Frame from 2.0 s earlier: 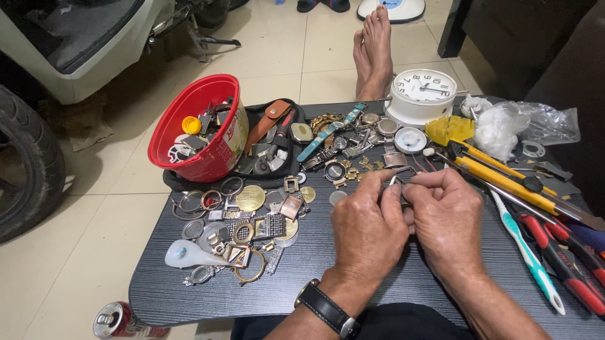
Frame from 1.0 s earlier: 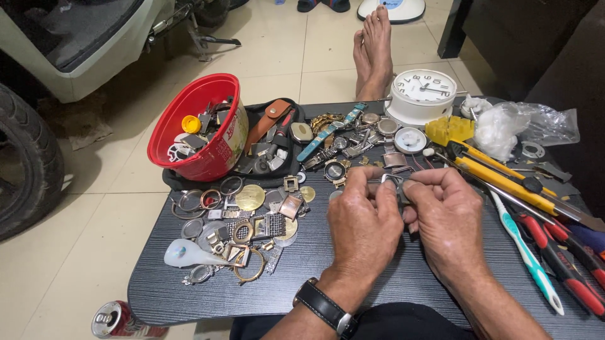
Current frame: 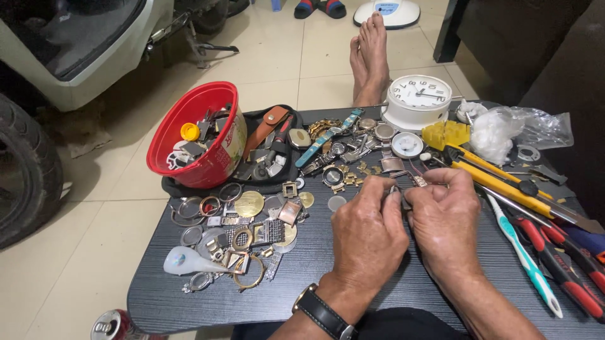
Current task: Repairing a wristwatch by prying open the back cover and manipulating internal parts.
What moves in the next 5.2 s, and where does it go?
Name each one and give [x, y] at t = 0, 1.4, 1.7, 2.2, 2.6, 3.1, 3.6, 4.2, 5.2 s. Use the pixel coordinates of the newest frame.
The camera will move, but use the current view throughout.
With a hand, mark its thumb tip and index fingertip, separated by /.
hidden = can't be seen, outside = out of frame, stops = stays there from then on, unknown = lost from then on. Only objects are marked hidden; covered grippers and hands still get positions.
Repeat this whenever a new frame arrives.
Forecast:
small rectangular silver watch case: [393, 192] [388, 194] [392, 195] [387, 188] [389, 193] [407, 205] [394, 193] [385, 193] [399, 201]
left hand: [393, 198]/[392, 188] [385, 196]/[379, 186] [391, 201]/[391, 194] [379, 191]/[380, 191] [384, 193]/[384, 193] [392, 199]/[397, 203] [387, 195]/[393, 207] [374, 195]/[380, 190] [389, 198]/[392, 194]
right hand: [415, 194]/[426, 176] [407, 195]/[413, 177] [412, 193]/[419, 174] [393, 194]/[395, 183] [401, 189]/[401, 179] [411, 173]/[415, 170] [416, 177]/[418, 170] [413, 182]/[415, 175] [404, 181]/[408, 173]

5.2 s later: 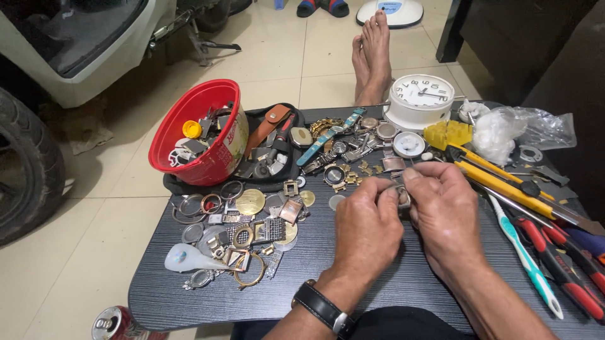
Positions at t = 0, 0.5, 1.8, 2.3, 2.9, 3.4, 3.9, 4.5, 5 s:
small rectangular silver watch case: [402, 197] [398, 195] [392, 199] [387, 192] [392, 189] [392, 189] [392, 192] [398, 198] [392, 192]
small gray sandpaper piece: hidden hidden hidden [400, 195] hidden hidden hidden [407, 211] [399, 199]
left hand: [391, 194]/[394, 189] [386, 190]/[393, 192] [380, 188]/[388, 194] [371, 186]/[380, 191] [381, 190]/[388, 196] [381, 190]/[383, 194] [384, 188]/[385, 198] [390, 192]/[389, 195] [381, 190]/[382, 194]
right hand: [407, 176]/[410, 170] [405, 179]/[414, 168] [394, 181]/[408, 173] [406, 179]/[397, 176] [394, 195]/[405, 178] [396, 196]/[398, 185] [396, 197]/[397, 190] [406, 201]/[413, 201] [402, 191]/[407, 184]

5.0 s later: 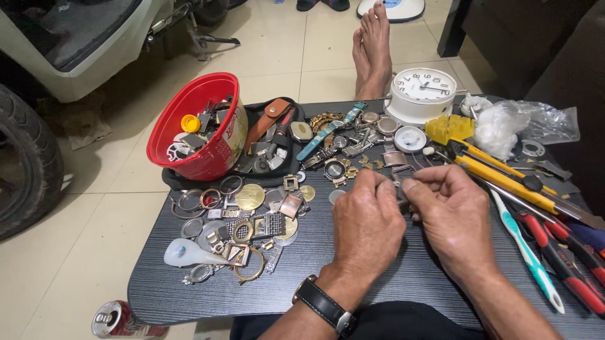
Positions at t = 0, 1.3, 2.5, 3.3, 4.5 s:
left hand: [386, 186]/[386, 191] [384, 186]/[387, 162] [386, 186]/[387, 175] stops
right hand: [408, 188]/[412, 180] [400, 195]/[404, 186] [414, 192]/[424, 170] [414, 194]/[417, 176] [405, 194]/[412, 172]

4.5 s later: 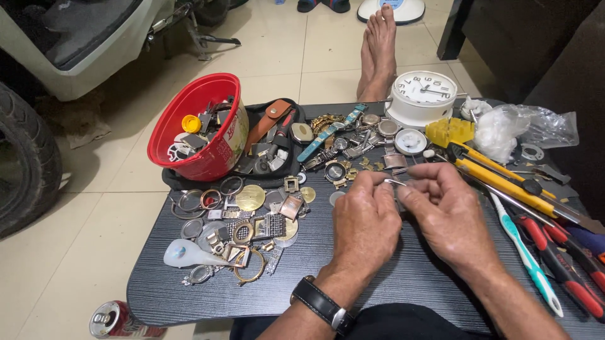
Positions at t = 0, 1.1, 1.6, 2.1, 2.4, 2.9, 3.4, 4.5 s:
small rectangular silver watch case: [394, 184] [402, 189] [400, 195] [399, 190] [401, 196] [399, 192] [395, 188] [402, 187]
left hand: [385, 188]/[387, 181] [391, 190]/[393, 194] [386, 192]/[390, 199] [390, 193]/[393, 203] [386, 193]/[391, 197] [385, 192]/[389, 199] [386, 191]/[389, 196] [392, 191]/[399, 185]
right hand: [405, 196]/[411, 174] [421, 180]/[421, 168] [405, 197]/[407, 176] [409, 198]/[407, 180] [421, 194]/[419, 180] [407, 189]/[410, 182] [409, 190]/[411, 182] [426, 177]/[417, 172]

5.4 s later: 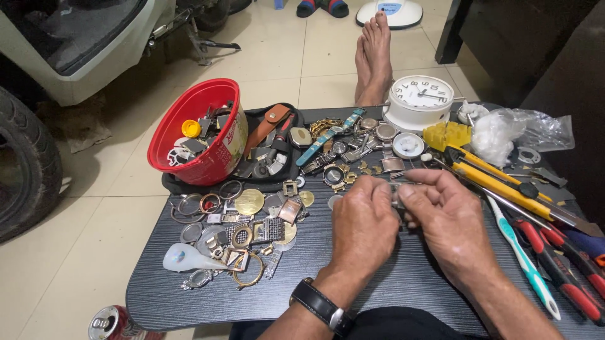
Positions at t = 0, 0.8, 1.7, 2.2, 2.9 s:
right hand: [405, 197]/[407, 176] [405, 192]/[412, 181] [404, 194]/[413, 178] [400, 200]/[403, 191] [405, 203]/[408, 190]

